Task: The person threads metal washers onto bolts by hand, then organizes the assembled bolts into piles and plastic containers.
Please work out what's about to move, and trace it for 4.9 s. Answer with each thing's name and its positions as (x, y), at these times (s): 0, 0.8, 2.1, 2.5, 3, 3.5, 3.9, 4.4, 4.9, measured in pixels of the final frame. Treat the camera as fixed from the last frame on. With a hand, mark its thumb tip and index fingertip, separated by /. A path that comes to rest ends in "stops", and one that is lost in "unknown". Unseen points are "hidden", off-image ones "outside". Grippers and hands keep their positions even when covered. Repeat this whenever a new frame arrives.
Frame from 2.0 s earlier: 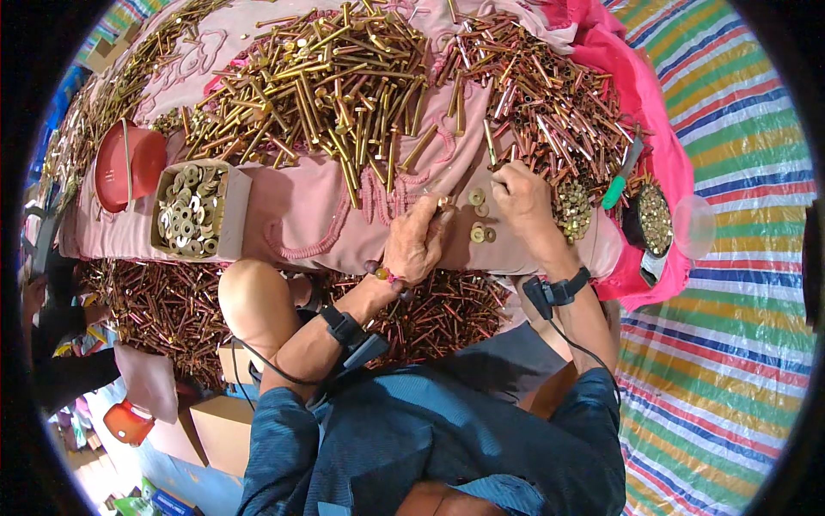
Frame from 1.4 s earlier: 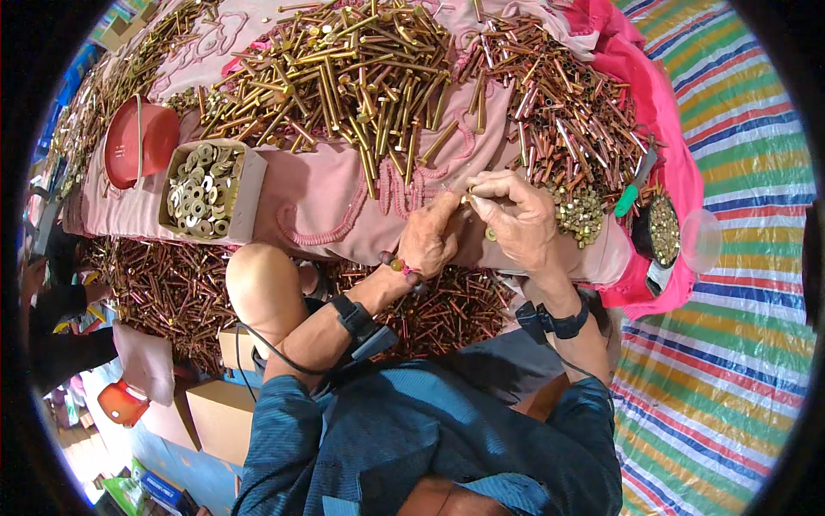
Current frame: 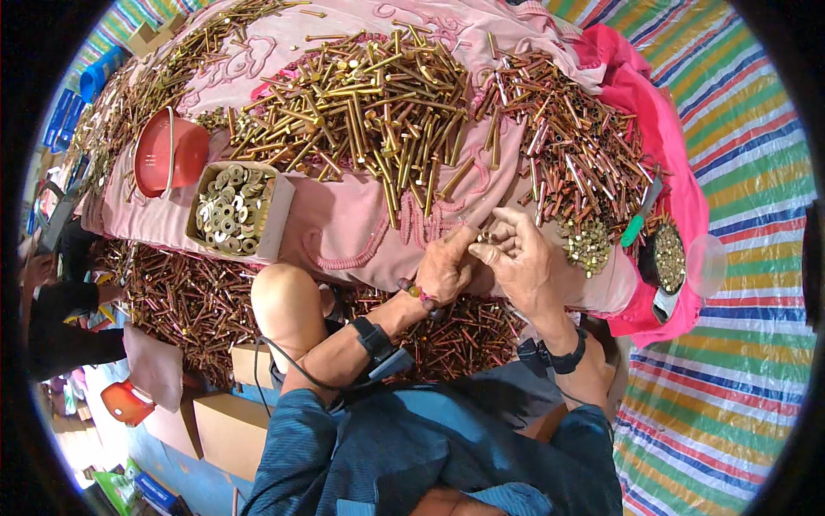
handful of metal washers: hidden hidden hidden hidden hidden (222, 199) (231, 151) (470, 163) (490, 192)
left hand: (468, 256)/(478, 239) (467, 252)/(473, 241) (472, 298)/(481, 277) (423, 296)/(417, 286) (219, 220)/(206, 214) (233, 206)/(203, 200) (247, 200)/(225, 192) (226, 200)/(210, 192) (484, 280)/(480, 238)
right hand: (475, 243)/(490, 233) (466, 247)/(482, 238) (263, 222)/(213, 184) (236, 235)/(207, 219) (231, 229)/(221, 218) (225, 209)/(220, 196) (216, 160)/(223, 154) (455, 154)/(454, 157) (483, 189)/(483, 181)

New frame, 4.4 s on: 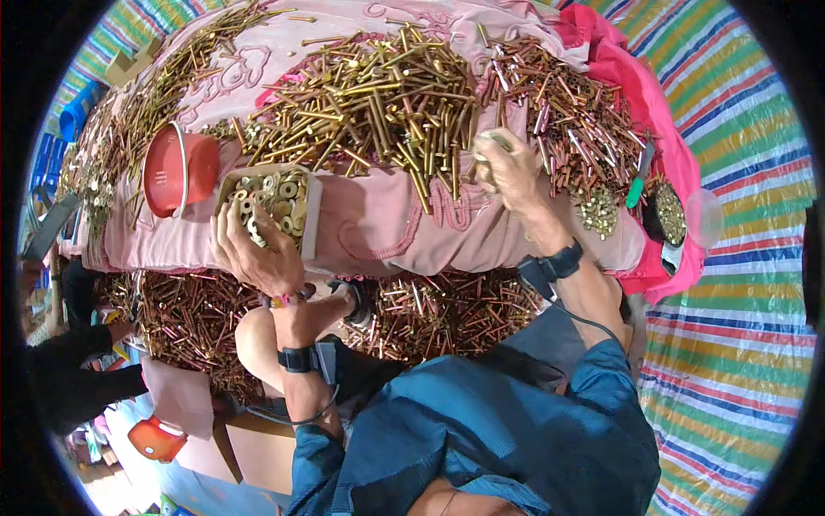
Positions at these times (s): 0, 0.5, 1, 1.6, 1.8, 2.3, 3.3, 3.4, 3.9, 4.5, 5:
handful of metal washers: (491, 147) (509, 173) (511, 183) (515, 195) stops
brass bolt: hidden hidden hidden hidden hidden hidden hidden hidden (449, 99) (497, 113) (482, 205)
left hand: (256, 205)/(237, 198) (512, 255)/(504, 216) (484, 236)/(484, 203) (413, 204)/(400, 183) (384, 192)/(366, 181) (370, 186)/(359, 180) (377, 186)/(358, 188) (384, 186)/(361, 188) (374, 183)/(359, 182) (415, 190)/(412, 185) (480, 224)/(489, 193)
right hand: (478, 140)/(475, 143) (502, 170)/(499, 163) (515, 209)/(512, 196) (497, 187)/(496, 180) (484, 141)/(486, 131) (464, 134)/(466, 120) (467, 119)/(462, 109) (461, 113)/(456, 105) (463, 105)/(457, 100) (507, 117)/(502, 114) (527, 197)/(524, 192)

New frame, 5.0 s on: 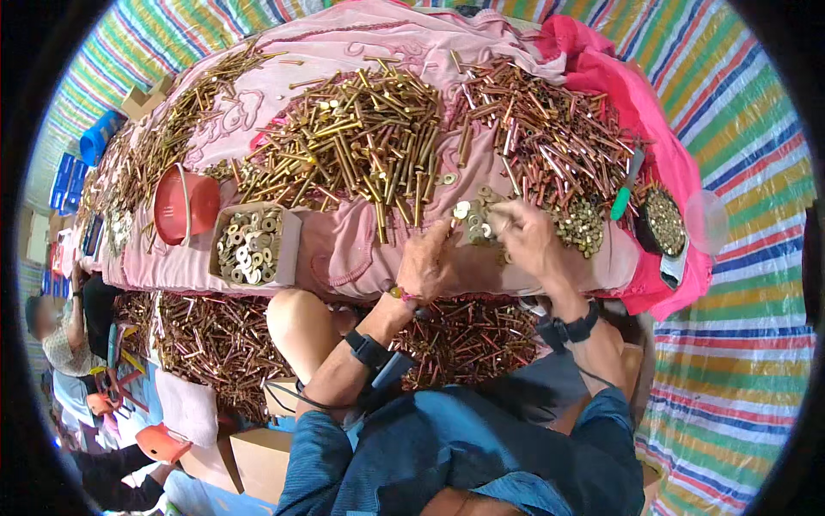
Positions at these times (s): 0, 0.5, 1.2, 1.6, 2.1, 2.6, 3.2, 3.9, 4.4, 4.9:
copper-coloured metal sleeve: (509, 173) (504, 167) (489, 207) (482, 162) hidden hidden (463, 207) (469, 195) (441, 238) (440, 235)
left hand: (448, 250)/(453, 218) (452, 242)/(452, 234) (455, 240)/(450, 238) (452, 240)/(447, 238) (454, 243)/(448, 239) (457, 241)/(451, 239) (454, 245)/(453, 238) (457, 247)/(457, 230) (441, 248)/(440, 223) (444, 242)/(444, 221)
right hand: (493, 219)/(493, 214) (514, 178)/(521, 178) (480, 208)/(483, 205) (476, 167)/(477, 167) (451, 183)/(461, 180) (465, 202)/(471, 213) (482, 170)/(456, 169) (457, 192)/(453, 181) (439, 240)/(439, 231) (550, 227)/(555, 219)

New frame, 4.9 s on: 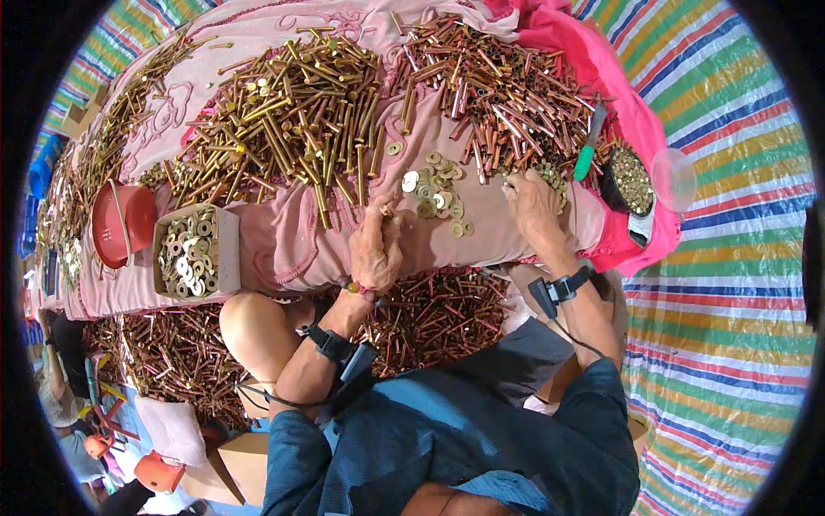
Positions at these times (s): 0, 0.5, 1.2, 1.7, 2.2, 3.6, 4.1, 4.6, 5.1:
brass bolt: (387, 213) (405, 210) (399, 208) (400, 205) (404, 213) hidden hidden hidden hidden
copper-coloured metal sleeve: (388, 212) (405, 208) hidden hidden (408, 211) hidden hidden hidden hidden
brass bolt: hidden hidden hidden hidden hidden hidden (374, 202) (393, 211) (395, 216)
left hand: (394, 218)/(392, 195) (401, 226)/(403, 194) (405, 227)/(405, 206) (395, 238)/(402, 206) (396, 238)/(406, 212) (398, 226)/(406, 235) (385, 206)/(393, 205) (397, 219)/(397, 206) (399, 222)/(399, 213)
right hand: (509, 190)/(514, 181) (413, 207)/(407, 192) (402, 213)/(402, 200) (402, 209)/(400, 195) (393, 220)/(402, 205) (379, 160)/(401, 169) (414, 158)/(414, 156) (409, 92)/(421, 87) (414, 84)/(415, 76)

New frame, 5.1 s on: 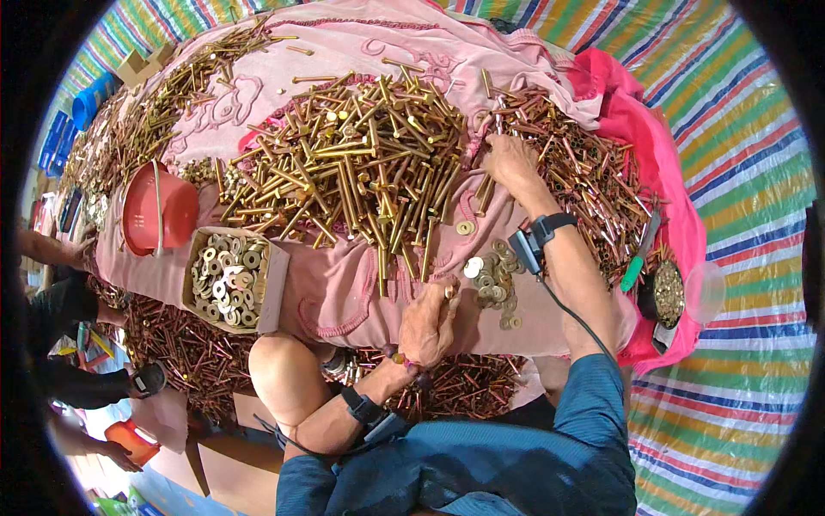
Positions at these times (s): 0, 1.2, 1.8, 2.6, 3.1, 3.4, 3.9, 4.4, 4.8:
brass bolt: (449, 293) (453, 285) (457, 283) (454, 282) (454, 281) (455, 284) (461, 289) (445, 291) (435, 279)
copper-coloured metal sleeve: hidden (480, 218) (487, 256) (508, 266) (500, 269) (495, 271) (470, 287) (446, 290) (436, 277)
metal washer: (465, 228) hidden (462, 273) (460, 274) (456, 276) (457, 278) hidden hidden hidden
left hand: (451, 299)/(453, 291) (456, 294)/(453, 291) (454, 295)/(451, 292) (456, 294)/(456, 279) (461, 290)/(457, 265) (460, 291)/(459, 268) (466, 296)/(463, 270) (452, 294)/(451, 265) (445, 286)/(449, 275)
right hand: (490, 154)/(491, 144) (466, 229)/(476, 219) (463, 271)/(463, 271) (490, 276)/(483, 280) (520, 258)/(500, 269) (516, 248)/(494, 245) (474, 275)/(475, 259) (551, 282)/(553, 276) (555, 280)/(561, 272)

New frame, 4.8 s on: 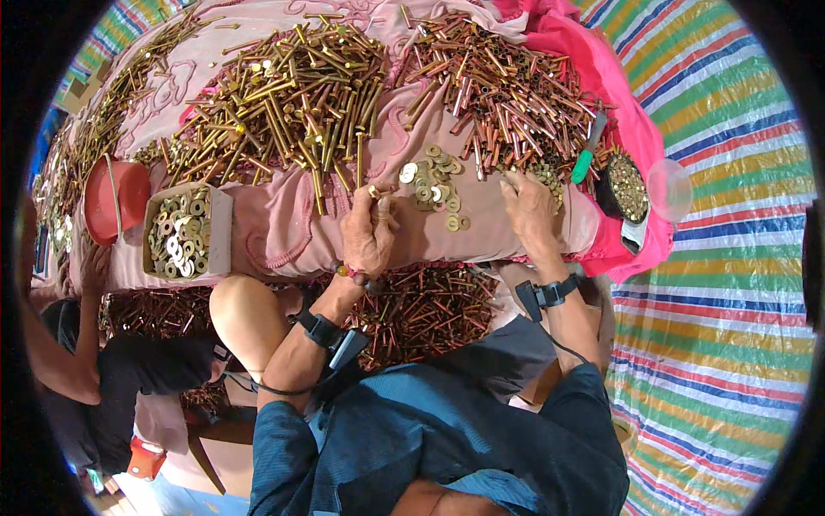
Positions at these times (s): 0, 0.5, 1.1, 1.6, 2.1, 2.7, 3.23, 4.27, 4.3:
brass bolt: (375, 193) (380, 193) (385, 194) (387, 195) (389, 196) (391, 197) (394, 197) (401, 195) (402, 195)
copper-coloured metal sleeve: (375, 192) (380, 192) (385, 192) (387, 193) (389, 195) (391, 195) (394, 195) (401, 194) (402, 194)
left hand: (386, 199)/(388, 189) (392, 199)/(392, 194) (394, 200)/(393, 195) (394, 201)/(394, 196) (394, 202)/(394, 197) (398, 204)/(396, 201) (399, 205)/(396, 202) (396, 213)/(402, 198) (395, 215)/(402, 197)
right hand: (503, 184)/(509, 177) (475, 172)/(483, 163) (476, 157)/(484, 142) (498, 175)/(501, 171) (496, 174)/(500, 168) (510, 193)/(509, 186) (503, 181)/(509, 174) (408, 190)/(398, 175) (404, 193)/(393, 176)

